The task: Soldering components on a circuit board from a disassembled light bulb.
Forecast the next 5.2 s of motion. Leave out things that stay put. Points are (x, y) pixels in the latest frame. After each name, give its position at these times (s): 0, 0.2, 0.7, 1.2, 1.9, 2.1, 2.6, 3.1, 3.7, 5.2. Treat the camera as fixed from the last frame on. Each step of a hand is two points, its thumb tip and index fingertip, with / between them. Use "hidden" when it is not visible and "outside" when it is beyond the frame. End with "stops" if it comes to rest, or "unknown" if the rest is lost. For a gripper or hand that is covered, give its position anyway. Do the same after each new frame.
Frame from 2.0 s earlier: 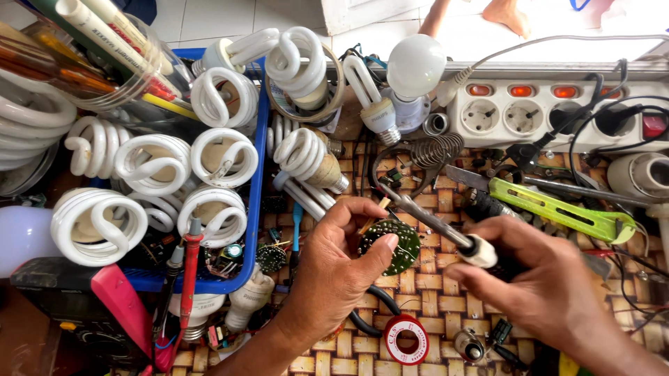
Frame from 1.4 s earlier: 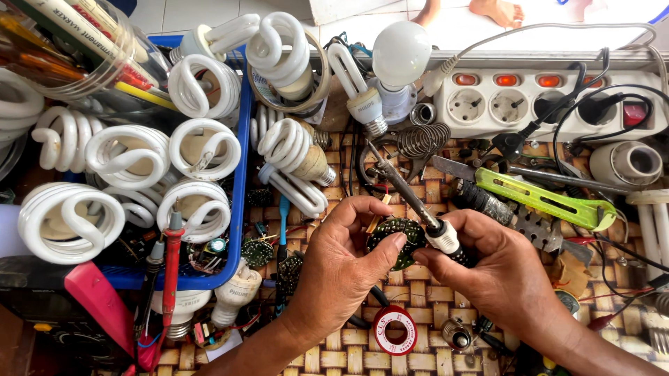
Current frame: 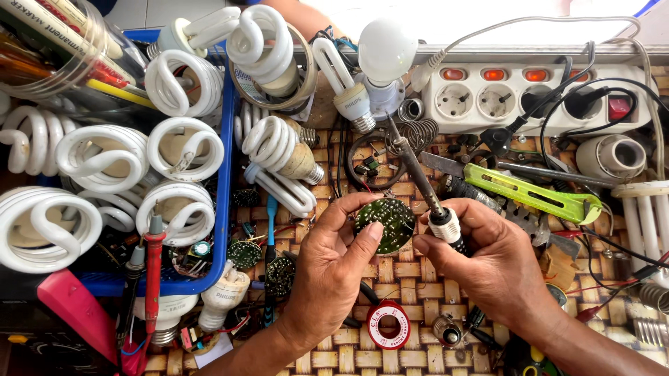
round green circuit board: (384, 226) (380, 229) (370, 228) (372, 232) (351, 229) (333, 224) (329, 220) stops
soldering iron: (440, 215) (429, 221) (429, 227) (426, 227) (449, 223) (482, 219) (468, 226) (464, 225) (460, 226) (457, 227)
left hand: (379, 229)/(379, 202) (375, 226)/(381, 201) (384, 229)/(379, 202) (386, 230)/(383, 208) (366, 225)/(363, 204) (349, 217)/(341, 202) (344, 216)/(334, 203) (346, 218)/(336, 206) (342, 220)/(332, 205) (339, 226)/(333, 207)
right hand: (417, 243)/(430, 232) (411, 249)/(422, 240) (410, 256)/(418, 242) (407, 255)/(420, 246) (441, 255)/(448, 221) (477, 233)/(488, 198) (457, 240)/(472, 206) (456, 237)/(470, 208) (449, 237)/(469, 210) (441, 240)/(467, 213)

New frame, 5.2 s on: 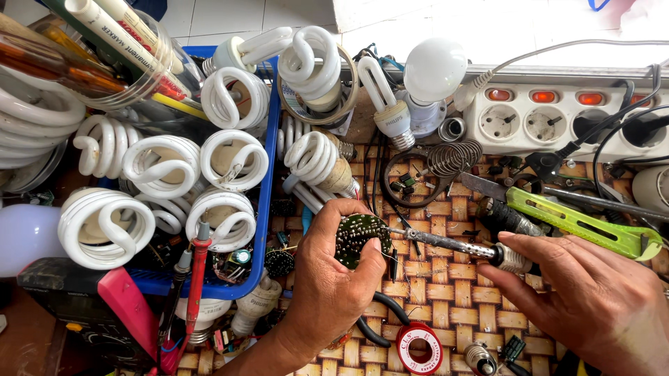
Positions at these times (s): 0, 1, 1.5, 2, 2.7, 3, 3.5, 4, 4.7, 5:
round green circuit board: (363, 241) (367, 244) (378, 248) (401, 255) (419, 274) (425, 270) (431, 262) (426, 261) (429, 257) (422, 256)
soldering iron: (495, 254) (501, 255) (512, 252) (496, 253) (475, 267) (479, 269) (497, 248) (492, 246) (491, 243) (492, 238)
left hand: (373, 245)/(369, 226) (376, 248)/(370, 227) (390, 253)/(387, 234) (415, 260)/(411, 235) (420, 278)/(432, 282) (432, 283)/(438, 250) (431, 284)/(429, 231) (430, 280)/(424, 239) (421, 267)/(421, 223) (415, 264)/(422, 227)
right hand: (478, 266)/(507, 241) (484, 268)/(513, 242) (482, 287)/(486, 253) (467, 276)/(468, 272) (446, 291)/(451, 280) (449, 290)/(455, 283) (467, 269)/(467, 263) (465, 268)/(462, 258) (464, 264)/(461, 265) (463, 261)/(458, 252)

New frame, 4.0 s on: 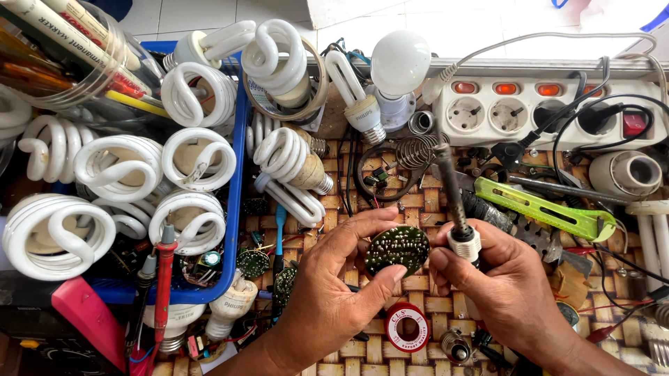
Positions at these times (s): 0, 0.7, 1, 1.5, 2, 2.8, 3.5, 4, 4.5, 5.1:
round green circuit board: (397, 252) (400, 247) (394, 247) (400, 248) (382, 247) (383, 252) (388, 249) (383, 252) (372, 251) (337, 235)
soldering iron: (462, 234) (461, 231) (462, 226) (456, 229) (457, 239) (445, 249) (444, 247) (438, 244) (445, 248) (475, 248)
left hand: (401, 270)/(394, 230) (393, 258)/(392, 214) (388, 255)/(393, 218) (398, 259)/(398, 227) (380, 244)/(382, 223) (397, 258)/(394, 223) (395, 256)/(392, 217) (392, 254)/(392, 225) (381, 249)/(389, 226) (342, 235)/(351, 211)
right hand: (437, 257)/(434, 247) (437, 253)/(434, 254) (435, 250)/(430, 241) (431, 254)/(433, 259) (428, 262)/(433, 259) (416, 271)/(432, 290) (412, 271)/(426, 283) (410, 271)/(424, 280) (422, 280)/(421, 263) (468, 259)/(473, 217)

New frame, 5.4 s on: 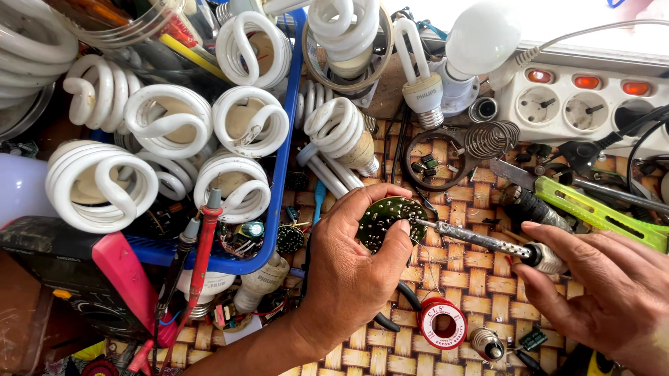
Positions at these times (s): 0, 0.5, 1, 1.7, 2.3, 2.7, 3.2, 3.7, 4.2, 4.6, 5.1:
round green circuit board: (392, 225) (389, 223) (389, 218) (388, 214) (388, 215) (388, 216) (388, 216) (388, 216) (387, 216) (413, 234) (420, 235)
soldering iron: (530, 254) (519, 252) (515, 252) (514, 252) (513, 253) (516, 253) (514, 253) (516, 254) (526, 250) (524, 254) (507, 262)
left hand: (398, 223)/(408, 199) (397, 221)/(400, 200) (396, 217)/(398, 195) (396, 216)/(397, 182) (396, 218)/(389, 186) (397, 219)/(389, 188) (398, 217)/(391, 188) (395, 217)/(392, 183) (397, 219)/(393, 186) (425, 234)/(416, 211) (430, 239)/(418, 208)
right hand: (520, 263)/(529, 225) (505, 255)/(519, 221) (498, 256)/(524, 225) (497, 260)/(522, 227) (495, 259)/(523, 228) (497, 260)/(525, 229) (495, 264)/(524, 230) (497, 264)/(526, 230) (504, 258)/(536, 224) (487, 287)/(497, 260) (474, 277)/(479, 278)

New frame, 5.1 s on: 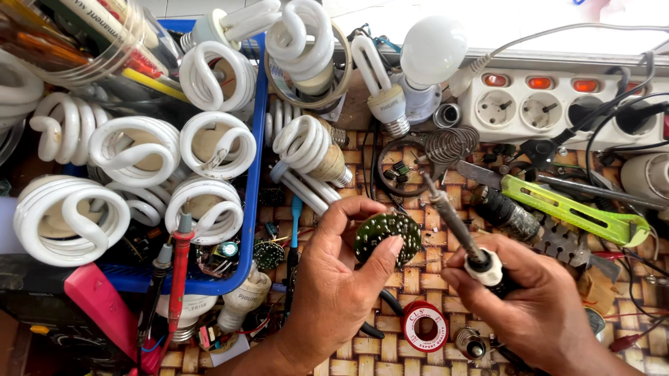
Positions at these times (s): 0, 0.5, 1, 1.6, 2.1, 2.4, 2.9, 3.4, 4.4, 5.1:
round green circuit board: (388, 240) (355, 217) (361, 217) (364, 219) (363, 219) (364, 220) (363, 220) (364, 219) stops
soldering iron: (478, 259) (502, 250) (496, 251) stops
left hand: (397, 243)/(384, 214) (368, 227)/(352, 183) (382, 228)/(357, 181) (385, 229)/(361, 184) (383, 232)/(360, 187) (385, 232)/(362, 187) (382, 234)/(363, 186) (385, 237)/(363, 185) (381, 235)/(367, 186) (390, 241)/(366, 185)
right hand: (449, 276)/(453, 277) (496, 265)/(502, 218) (487, 259)/(495, 221) (483, 255)/(493, 220) (476, 253)/(489, 221) (478, 254)/(489, 222) (479, 256)/(486, 224) (476, 260)/(488, 222) (481, 261)/(491, 225) (486, 262)/(492, 227)

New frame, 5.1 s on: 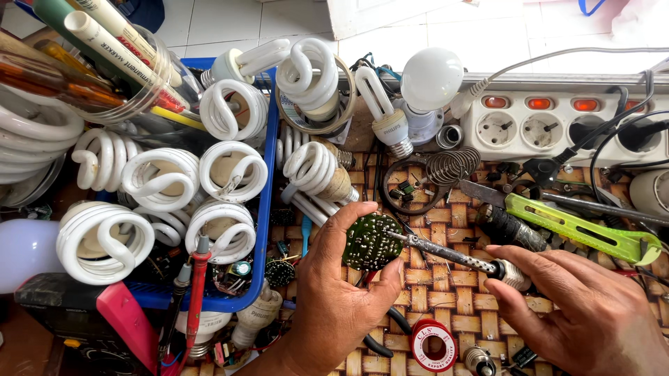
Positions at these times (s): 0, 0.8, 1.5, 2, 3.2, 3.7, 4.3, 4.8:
soldering iron: (495, 269) (517, 265) (517, 274) (510, 274) (502, 271) (502, 271) (503, 271) (510, 275)
left hand: (395, 260)/(370, 207) (405, 267)/(377, 206) (400, 258)/(361, 211) (402, 257)/(376, 222) (401, 254)/(378, 218) (394, 251)/(379, 214) (387, 249)/(378, 217) (387, 251)/(374, 212)
right hand: (491, 281)/(496, 246) (513, 275)/(509, 243) (510, 282)/(510, 247) (504, 284)/(504, 250) (498, 276)/(497, 245) (498, 276)/(500, 249) (498, 281)/(502, 250) (504, 286)/(505, 255)

